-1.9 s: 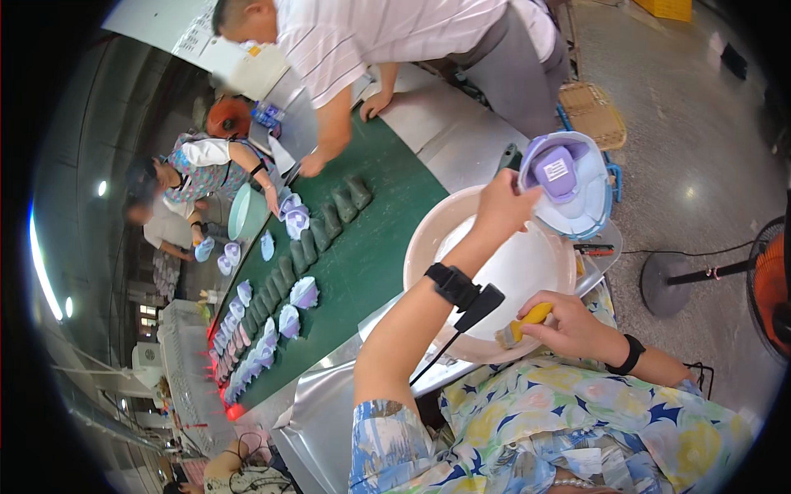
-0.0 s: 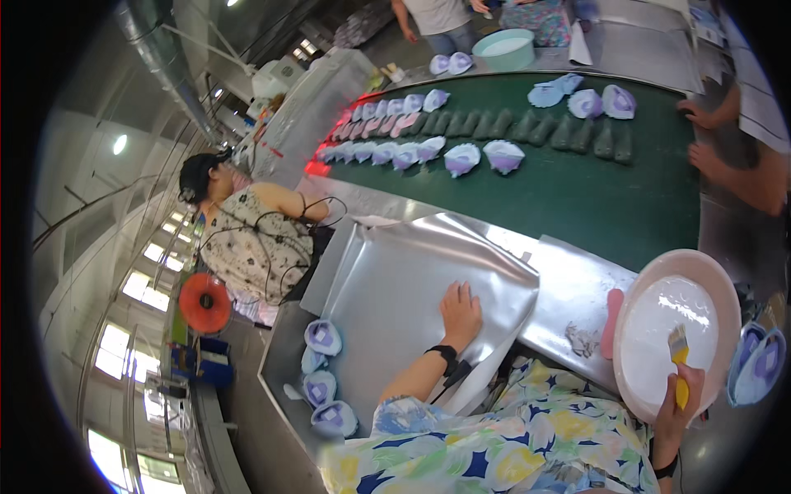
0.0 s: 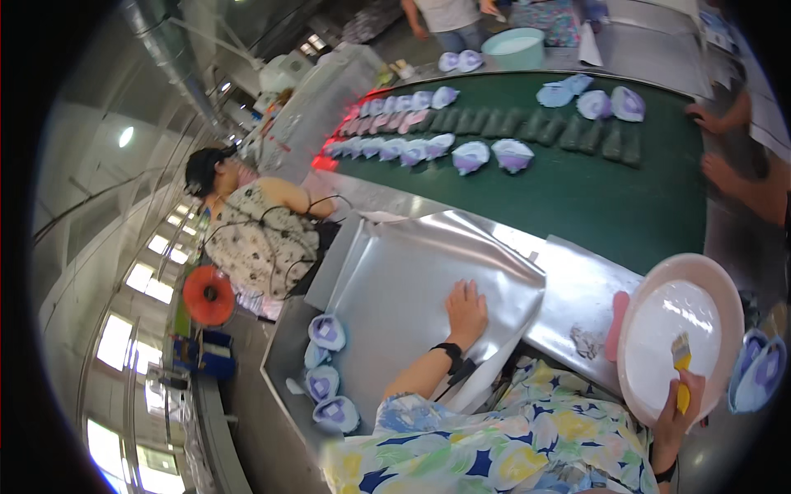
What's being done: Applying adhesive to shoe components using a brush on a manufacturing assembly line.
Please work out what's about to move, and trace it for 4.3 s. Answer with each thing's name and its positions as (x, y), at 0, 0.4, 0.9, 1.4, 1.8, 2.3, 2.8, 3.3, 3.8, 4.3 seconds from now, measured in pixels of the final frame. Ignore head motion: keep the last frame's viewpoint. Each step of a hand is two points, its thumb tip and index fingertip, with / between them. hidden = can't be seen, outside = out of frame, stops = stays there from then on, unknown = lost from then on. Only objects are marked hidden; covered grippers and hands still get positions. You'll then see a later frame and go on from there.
yellow-handled brush: (682, 368) (678, 358) (695, 338) (690, 350) (689, 366) (692, 374) stops
right hand: (672, 388)/(680, 378) (678, 369)/(681, 359) (717, 228)/(715, 216) (714, 268)/(714, 257) (700, 331)/(703, 319) (691, 380)/(693, 368) (692, 392)/(693, 382) (689, 391)/(689, 385) (685, 393)/(688, 386) (679, 388)/(682, 380)

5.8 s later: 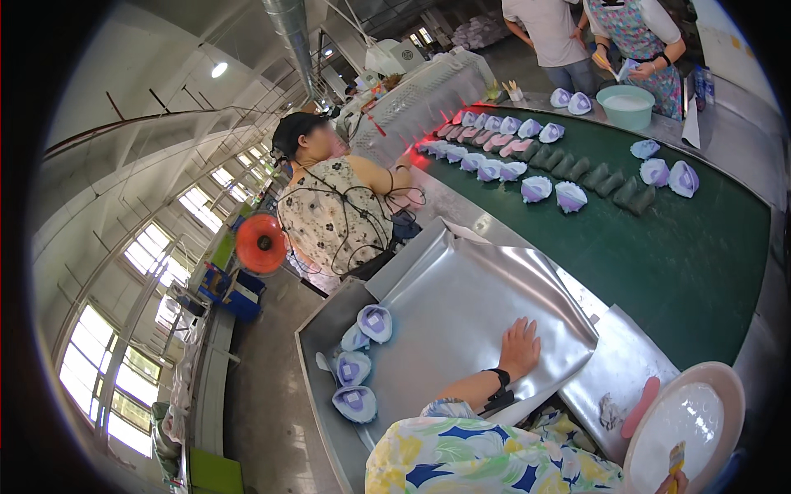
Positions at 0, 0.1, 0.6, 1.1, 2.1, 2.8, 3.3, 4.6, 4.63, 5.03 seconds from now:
yellow-handled brush: (676, 467) (674, 469) (672, 475) (672, 472) (673, 472) (705, 477) (695, 490) (681, 475) (681, 474) (688, 465)
left hand: (537, 341)/(533, 323) (539, 341)/(534, 323) (536, 341)/(533, 323) (536, 341)/(533, 322) (535, 340)/(532, 322) (531, 334)/(528, 319) (529, 334)/(526, 319) (652, 448)/(661, 450) (655, 442)/(664, 444) (643, 390)/(642, 385)
right hand: (675, 441)/(682, 434) (674, 447)/(681, 441) (668, 481)/(672, 476) stops

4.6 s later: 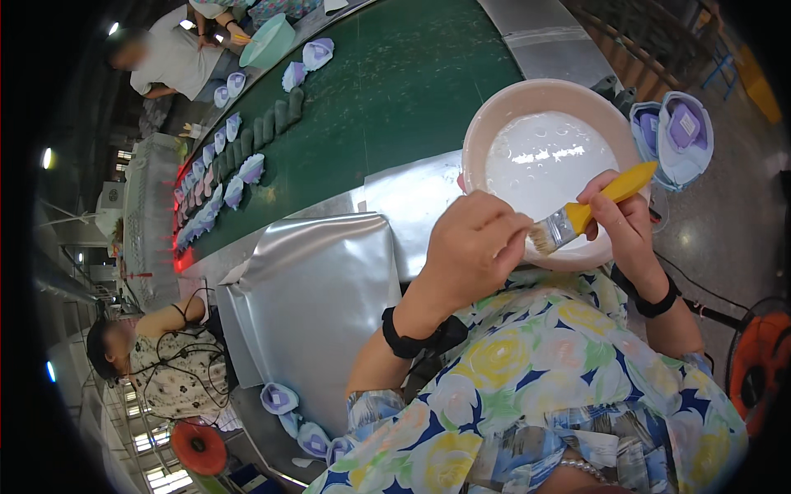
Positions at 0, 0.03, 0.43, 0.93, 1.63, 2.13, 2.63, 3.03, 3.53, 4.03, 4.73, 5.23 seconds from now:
yellow-handled brush: (591, 207) (591, 207) (589, 190) (577, 205) (569, 216) (574, 209) (623, 174) (618, 180) (613, 184) (613, 202) (619, 206) (618, 215)
left hand: (516, 231)/(527, 222) (510, 225)/(520, 215) (447, 204)/(440, 202) (524, 231)/(528, 220) (526, 236)/(530, 228) (516, 235)/(521, 230) (406, 195)/(403, 195) (416, 205)/(413, 209) (397, 200)/(390, 210) (364, 226)/(366, 233) (371, 237)/(371, 237) (373, 245)/(372, 242)
right hand: (596, 197)/(583, 201) (602, 193)/(587, 197) (615, 161)/(602, 171) (595, 171)/(585, 188) (583, 181)/(572, 198) (591, 183)/(571, 198) (642, 155)/(636, 174) (629, 157)/(635, 188) (629, 168)/(620, 171) (615, 205)/(614, 191) (616, 205)/(616, 206) (607, 212)/(611, 211)

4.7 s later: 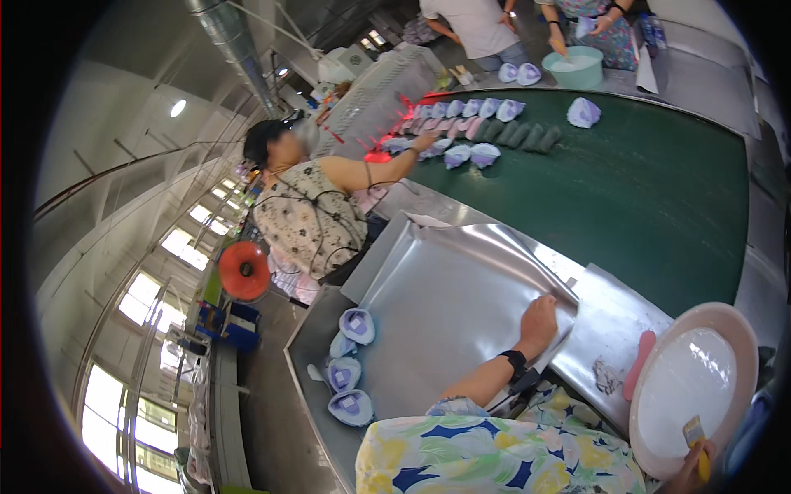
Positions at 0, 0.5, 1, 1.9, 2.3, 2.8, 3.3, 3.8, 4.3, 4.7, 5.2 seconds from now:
yellow-handled brush: (700, 446) (694, 451) (690, 443) (718, 418) (700, 445) hidden (695, 433) (614, 429) (330, 479) (291, 456) (257, 409)
left hand: (554, 304)/(553, 304) (545, 308)/(547, 305) (547, 295)/(544, 302) (479, 408)/(477, 405) (452, 449)/(433, 446) (448, 451)/(431, 449) (451, 450)/(431, 449) (467, 453)/(451, 444) outside/(337, 491) outside (305, 489)/(309, 493)
right hand: (699, 444)/(698, 445) (692, 444)/(694, 446) (687, 435)/(691, 437) (719, 415)/(717, 417) (690, 451)/(695, 451) (716, 463)/(713, 466) (706, 426)/(693, 429) (630, 421)/(614, 424) (324, 468)/(323, 471) (288, 447)/(289, 452) (256, 402)/(255, 405)

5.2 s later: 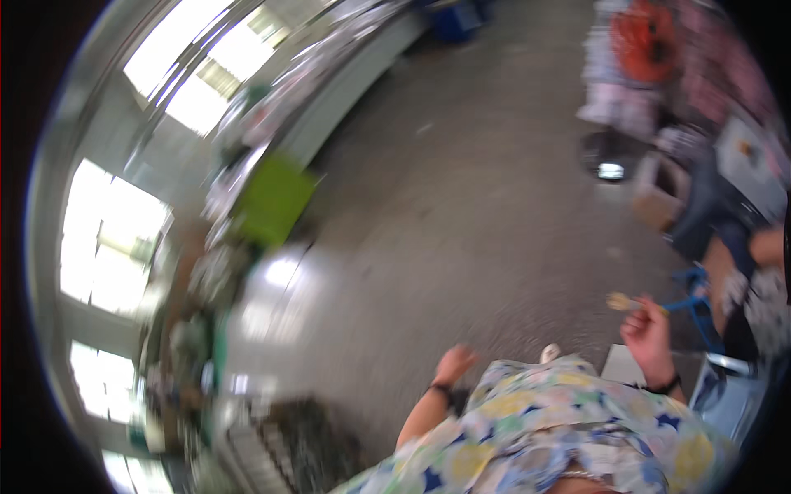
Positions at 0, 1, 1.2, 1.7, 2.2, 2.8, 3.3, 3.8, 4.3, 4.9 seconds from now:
yellow-handled brush: (634, 304) (562, 35) outside (595, 9) outside outside outside outside outside hidden
left hand: (476, 358)/(469, 357) (485, 62)/(484, 64) (486, 38)/(488, 37) outside (540, 1)/(540, 3) outside outside outside outside outside
right hand: (649, 300)/(645, 304) (564, 34)/(562, 35) outside (598, 9)/(596, 8) outside outside outside outside outside unknown

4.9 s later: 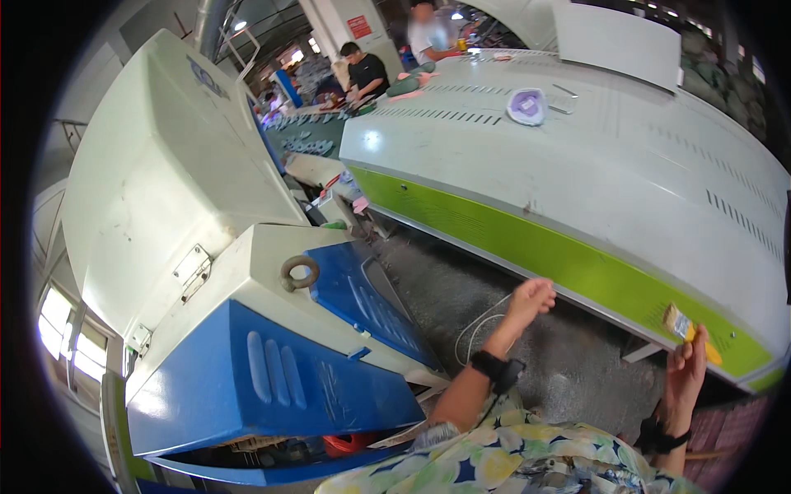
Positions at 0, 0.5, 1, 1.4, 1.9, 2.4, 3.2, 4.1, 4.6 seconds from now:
yellow-handled brush: (692, 335) (657, 229) (594, 145) (604, 160) (599, 154) (596, 152) (591, 149) hidden hidden
left hand: (546, 286)/(549, 284) (394, 101)/(396, 102) (389, 89)/(381, 98) (398, 92)/(397, 94) (412, 100)/(408, 87) (412, 101)/(407, 79) (410, 102)/(407, 80) (410, 104)/(409, 92) (413, 101)/(409, 94)
right hand: (702, 341)/(698, 326) (659, 230)/(652, 235) (587, 146)/(595, 146) (599, 155)/(605, 156) (593, 151)/(599, 153) (590, 151)/(595, 152) (585, 149)/(592, 148) unknown

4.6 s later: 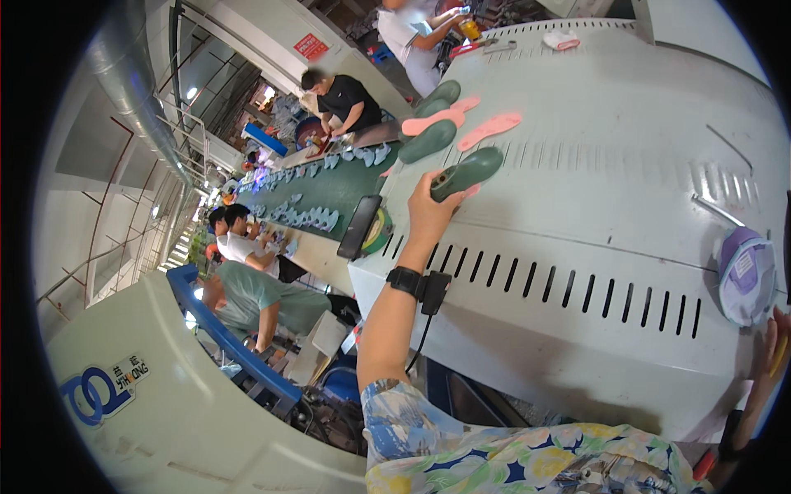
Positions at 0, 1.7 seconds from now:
dark green shoe last: (467, 173) (587, 271)
left hand: (460, 196)/(442, 177) (699, 451)/(708, 439)

